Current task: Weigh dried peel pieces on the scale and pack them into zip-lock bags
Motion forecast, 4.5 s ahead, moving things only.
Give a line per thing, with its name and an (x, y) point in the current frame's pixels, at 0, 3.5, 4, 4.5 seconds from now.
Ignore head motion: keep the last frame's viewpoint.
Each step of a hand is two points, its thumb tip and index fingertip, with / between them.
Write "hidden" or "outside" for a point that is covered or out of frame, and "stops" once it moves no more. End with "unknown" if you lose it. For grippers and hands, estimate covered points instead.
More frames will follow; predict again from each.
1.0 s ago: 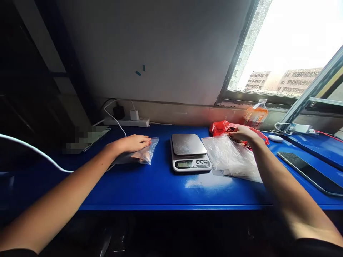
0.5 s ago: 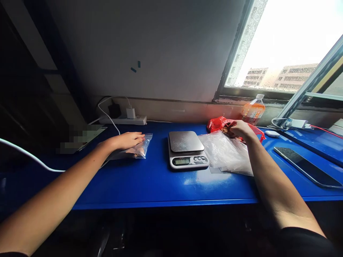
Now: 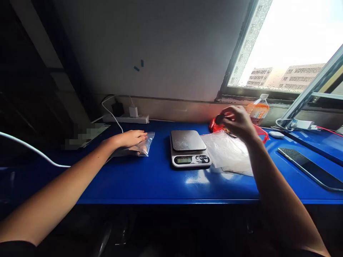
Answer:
dark dried peel piece: hidden (238, 116) (249, 117) (210, 119)

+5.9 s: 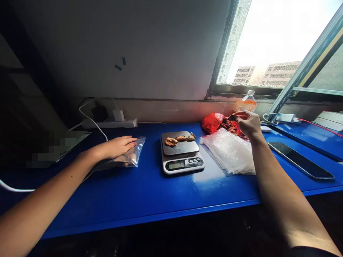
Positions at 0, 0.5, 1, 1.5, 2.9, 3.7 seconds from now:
small curled dried peel piece: hidden hidden (222, 123) (227, 121) (186, 134) (180, 144)
right hand: (234, 118)/(232, 116) (237, 124)/(235, 121) (225, 126)/(221, 125) (229, 122)/(226, 120) (188, 136)/(189, 135) (225, 120)/(222, 119)

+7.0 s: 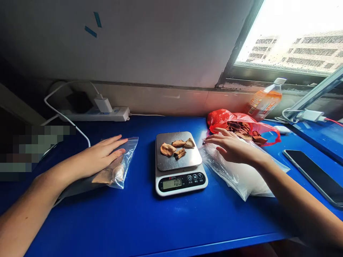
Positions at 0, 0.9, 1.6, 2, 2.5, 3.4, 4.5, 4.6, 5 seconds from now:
dried peel pieces: (176, 146) (176, 146) (176, 146) (176, 146) (176, 146) (176, 146) (175, 149) (172, 152) (171, 152)
clear zip-lock bag with red seal: (235, 169) (238, 174) (163, 241) (153, 243) (150, 249) (145, 251) (138, 249) (137, 252) (131, 253)
left hand: (124, 148)/(125, 139) (131, 150)/(137, 142) (160, 209)/(165, 205) (154, 215)/(161, 221) (149, 218)/(153, 215) (132, 249)/(124, 223) (144, 188)/(143, 197) (143, 188)/(143, 196) (146, 183)/(145, 191)
right hand: (219, 146)/(205, 143) (220, 142)/(222, 147) (172, 210)/(174, 215) (181, 222)/(179, 227) (182, 209)/(180, 219) (169, 222)/(182, 226) (193, 151)/(194, 152) (189, 154)/(190, 155) (173, 167)/(169, 135)

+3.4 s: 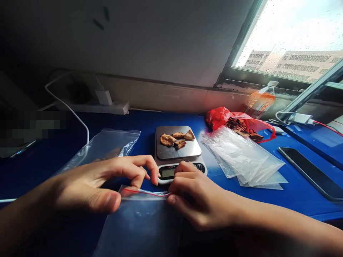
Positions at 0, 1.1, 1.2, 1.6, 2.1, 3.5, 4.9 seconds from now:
clear zip-lock bag with red seal: (142, 226) (136, 222) (136, 224) (132, 223) (133, 221) (89, 228) (95, 187)
left hand: (132, 209)/(120, 203) (142, 170)/(141, 180) (142, 170)/(141, 180) (144, 167)/(142, 176) (143, 164)/(143, 173) (136, 136)/(137, 141) (140, 107)/(140, 114)
right hand: (167, 205)/(181, 209) (192, 141)/(193, 142) (189, 143)/(189, 144) (172, 155)/(169, 125) (169, 136)/(165, 138) (125, 186)/(126, 187) unknown

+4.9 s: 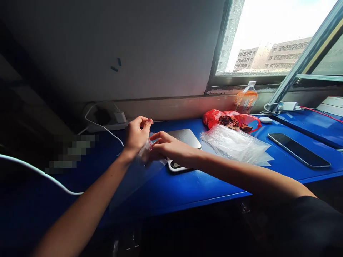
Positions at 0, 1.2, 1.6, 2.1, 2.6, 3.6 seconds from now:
dried peel pieces: hidden (169, 162) (168, 162) (175, 172) (178, 185) (162, 165)
clear zip-lock bag with red seal: (135, 171) (159, 158) (159, 155) (167, 163) (169, 175) (153, 153)
left hand: (152, 119)/(152, 124) (158, 126)/(156, 126) (155, 126)/(153, 128) (162, 133)/(158, 135) (174, 139)/(167, 140) (149, 124)/(145, 125)

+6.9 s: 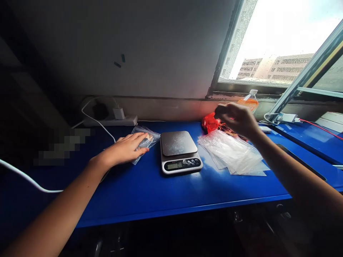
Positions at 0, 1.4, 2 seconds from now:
dried peel pieces: (220, 112) (182, 143) (182, 143)
right hand: (218, 116)/(216, 118) (208, 131)/(205, 134) (216, 125)/(215, 127)

